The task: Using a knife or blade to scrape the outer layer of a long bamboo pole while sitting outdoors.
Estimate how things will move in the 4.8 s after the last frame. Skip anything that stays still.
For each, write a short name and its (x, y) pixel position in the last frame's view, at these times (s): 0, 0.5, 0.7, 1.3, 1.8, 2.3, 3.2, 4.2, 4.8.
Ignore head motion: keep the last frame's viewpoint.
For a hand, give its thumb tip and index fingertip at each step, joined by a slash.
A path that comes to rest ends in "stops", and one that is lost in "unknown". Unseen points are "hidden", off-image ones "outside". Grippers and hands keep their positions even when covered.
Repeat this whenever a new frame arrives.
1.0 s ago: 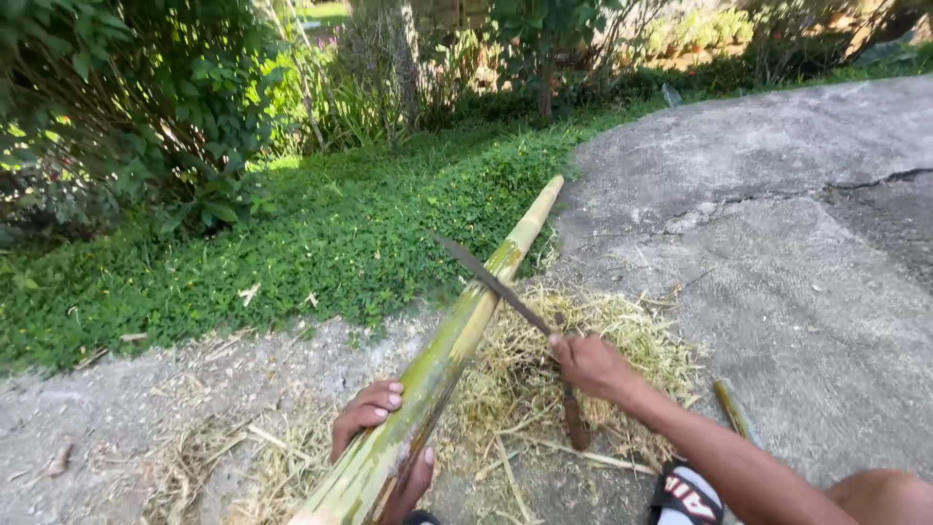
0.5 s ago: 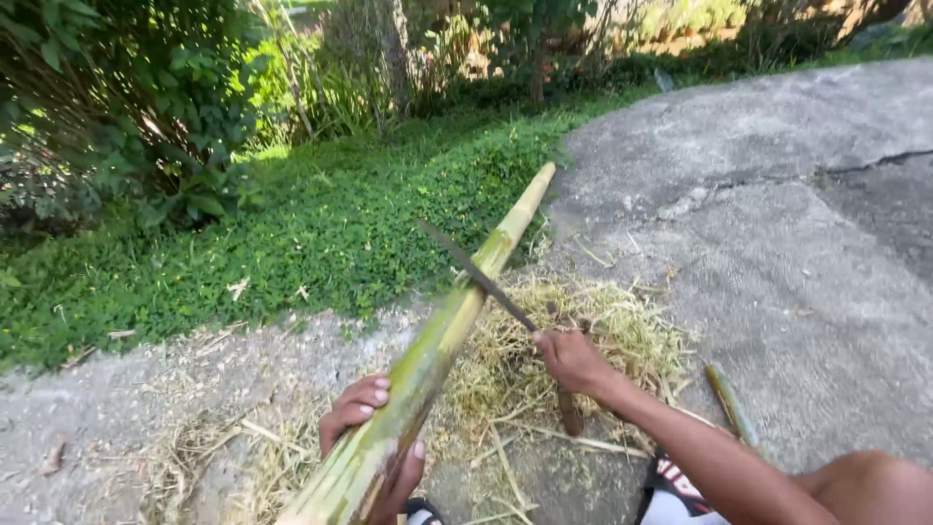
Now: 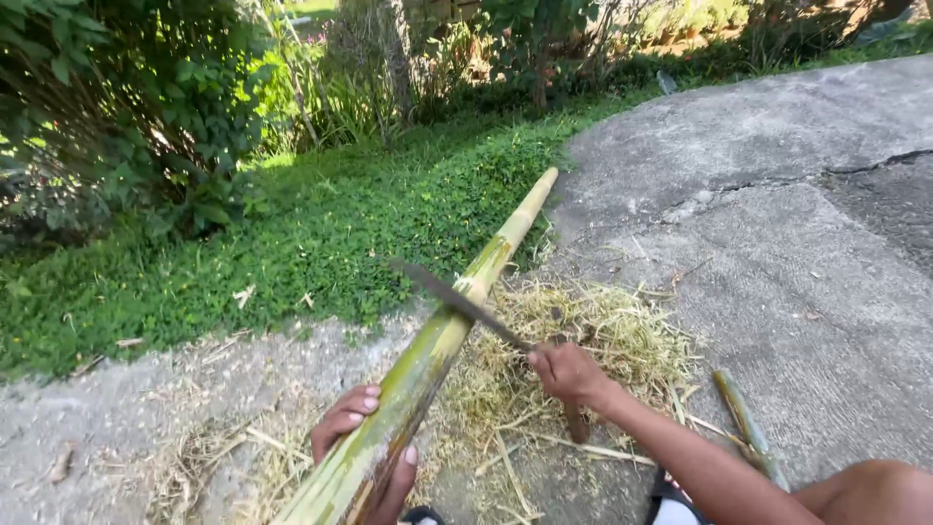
long green bamboo pole: (446, 330) (429, 323) (443, 322) (452, 329) (442, 334) (450, 323) (445, 321) (436, 328) (433, 316)
long dark-bladed machete: (474, 311) (607, 327) (553, 328) (418, 364) (470, 305) (464, 304) (444, 332) (404, 373) (478, 281)
left hand: (414, 443)/(361, 417) (376, 433)/(319, 399) (390, 432)/(332, 417) (400, 432)/(347, 414) (397, 429)/(341, 415) (393, 426)/(335, 415) (379, 430)/(321, 418) (368, 426)/(313, 424) (374, 425)/(348, 409)
right hand: (532, 338)/(547, 363) (627, 371)/(631, 403) (584, 372)/(584, 399) (499, 401)/(515, 404) (522, 354)/(536, 380) (518, 348)/(530, 377) (514, 370)/(527, 392) (491, 413)/(508, 417) (521, 321)/(532, 352)

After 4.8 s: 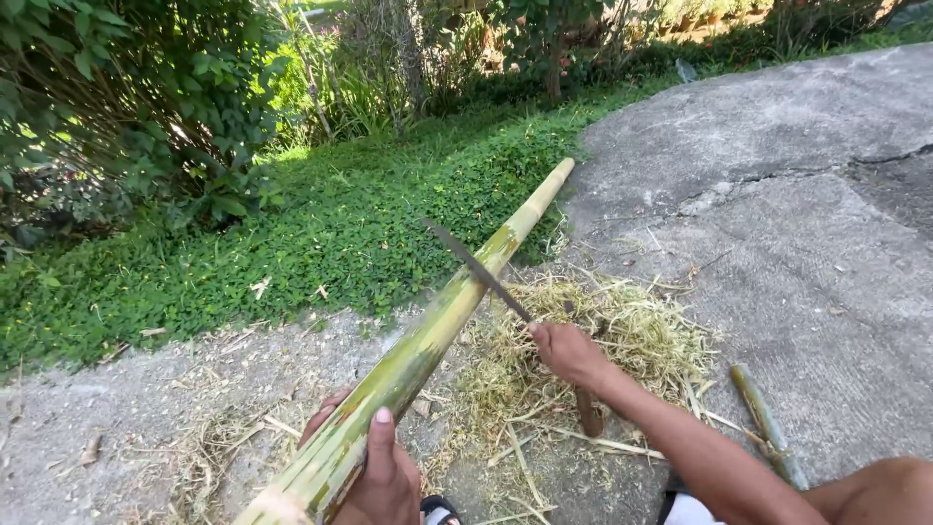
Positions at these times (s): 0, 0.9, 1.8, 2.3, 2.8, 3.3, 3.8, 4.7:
long dark-bladed machete: (490, 281) (485, 291) (475, 293) (450, 327) (432, 360) (409, 384) (439, 343) (436, 349)
left hand: (388, 421)/(362, 405) (387, 424)/(333, 410) (378, 432)/(321, 424) (380, 440)/(321, 422) (386, 436)/(333, 415) (384, 441)/(329, 422) stops
right hand: (533, 321)/(545, 351) (535, 332)/(549, 360) (529, 336)/(541, 359) (521, 362)/(534, 393) (515, 386)/(533, 408) (504, 408)/(528, 415) (511, 385)/(536, 401) (513, 393)/(535, 403)

